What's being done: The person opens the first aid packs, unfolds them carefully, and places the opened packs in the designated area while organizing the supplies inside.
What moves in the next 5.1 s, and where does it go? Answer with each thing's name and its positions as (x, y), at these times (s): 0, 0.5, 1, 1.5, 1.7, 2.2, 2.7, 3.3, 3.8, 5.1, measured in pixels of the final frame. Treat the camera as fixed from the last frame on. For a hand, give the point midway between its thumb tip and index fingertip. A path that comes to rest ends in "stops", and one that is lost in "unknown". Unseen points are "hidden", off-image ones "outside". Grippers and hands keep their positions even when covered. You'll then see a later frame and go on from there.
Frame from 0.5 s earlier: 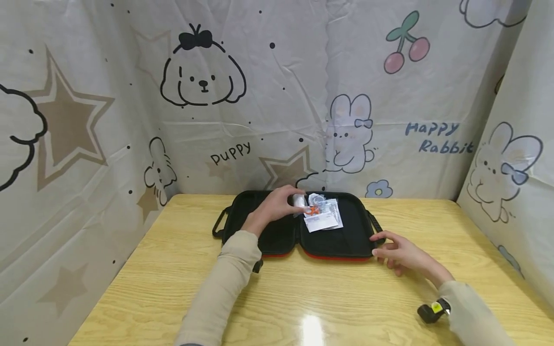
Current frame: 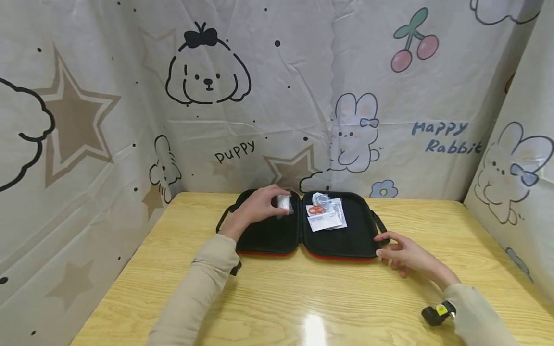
white gauze roll in clear wrap: (284, 203) (261, 208) (245, 222) (241, 232) (243, 232) (251, 231) (255, 228) (253, 228) (258, 227) (274, 237)
left hand: (288, 203) (266, 208) (251, 222) (247, 235) (251, 234) (260, 224) (262, 223) (255, 220) (260, 227) (263, 221)

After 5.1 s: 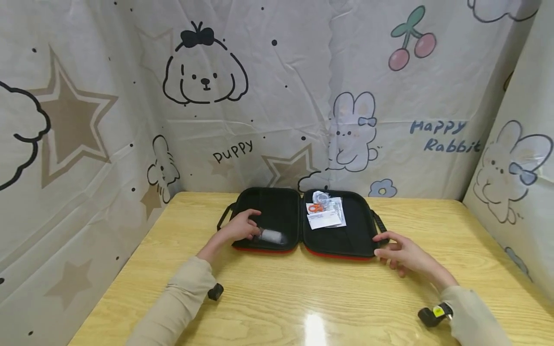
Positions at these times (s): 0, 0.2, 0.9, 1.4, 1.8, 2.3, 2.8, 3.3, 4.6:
flat white adhesive bandage strip: (324, 220) (324, 220) (324, 220) (324, 220) (324, 220) (328, 219) (323, 216) (310, 208) (247, 211)
left hand: (261, 220) (263, 221) (284, 207) (307, 202) (313, 202) (320, 217) (317, 214) (302, 204) (239, 206)

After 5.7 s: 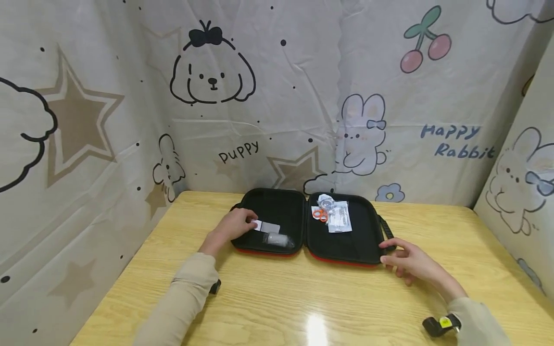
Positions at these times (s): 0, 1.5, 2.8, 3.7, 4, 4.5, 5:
flat white adhesive bandage strip: (267, 227) (284, 234) stops
small tape roll in clear wrap: (327, 202) (327, 202) (327, 202) (325, 199) (313, 199) (287, 198) (256, 202)
left hand: (257, 221) (274, 203) (326, 196) (324, 198) (314, 198) (289, 197) (260, 202)

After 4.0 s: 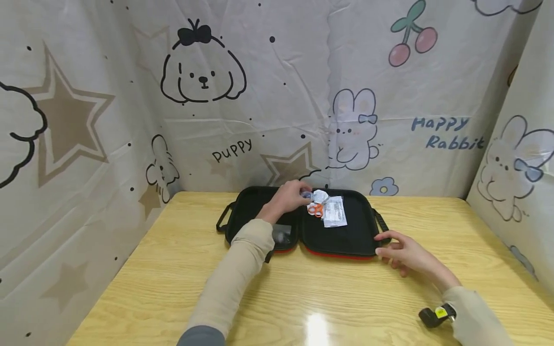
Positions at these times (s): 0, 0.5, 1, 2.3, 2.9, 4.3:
small tape roll in clear wrap: (307, 195) (282, 195) (251, 200) (258, 212) (272, 217) (278, 218)
left hand: (309, 195) (284, 194) (255, 200) (256, 206) (261, 201) (281, 192)

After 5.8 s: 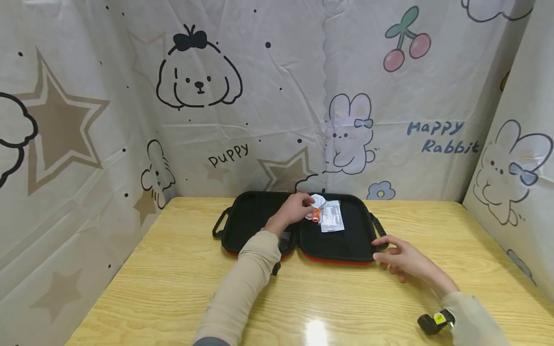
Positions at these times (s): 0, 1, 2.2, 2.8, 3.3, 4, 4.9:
small orange-handled scissors: (315, 215) (315, 214) (280, 198) (249, 202) (237, 211) (240, 217) (258, 216)
left hand: (312, 204) (316, 216) (279, 201) (248, 205) (235, 214) (238, 218) (257, 208)

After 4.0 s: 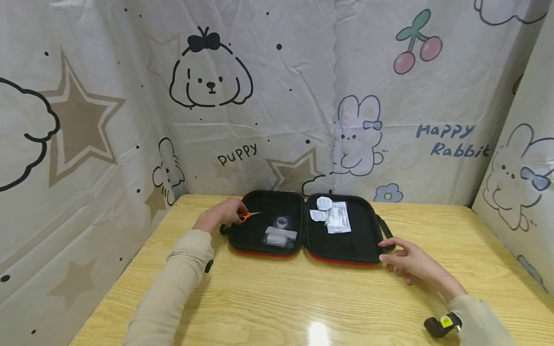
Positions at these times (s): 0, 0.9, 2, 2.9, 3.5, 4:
small orange-handled scissors: (248, 215) (265, 215) (273, 216) stops
left hand: (245, 217) (264, 207) (267, 201) (288, 212) (309, 226) (310, 230)

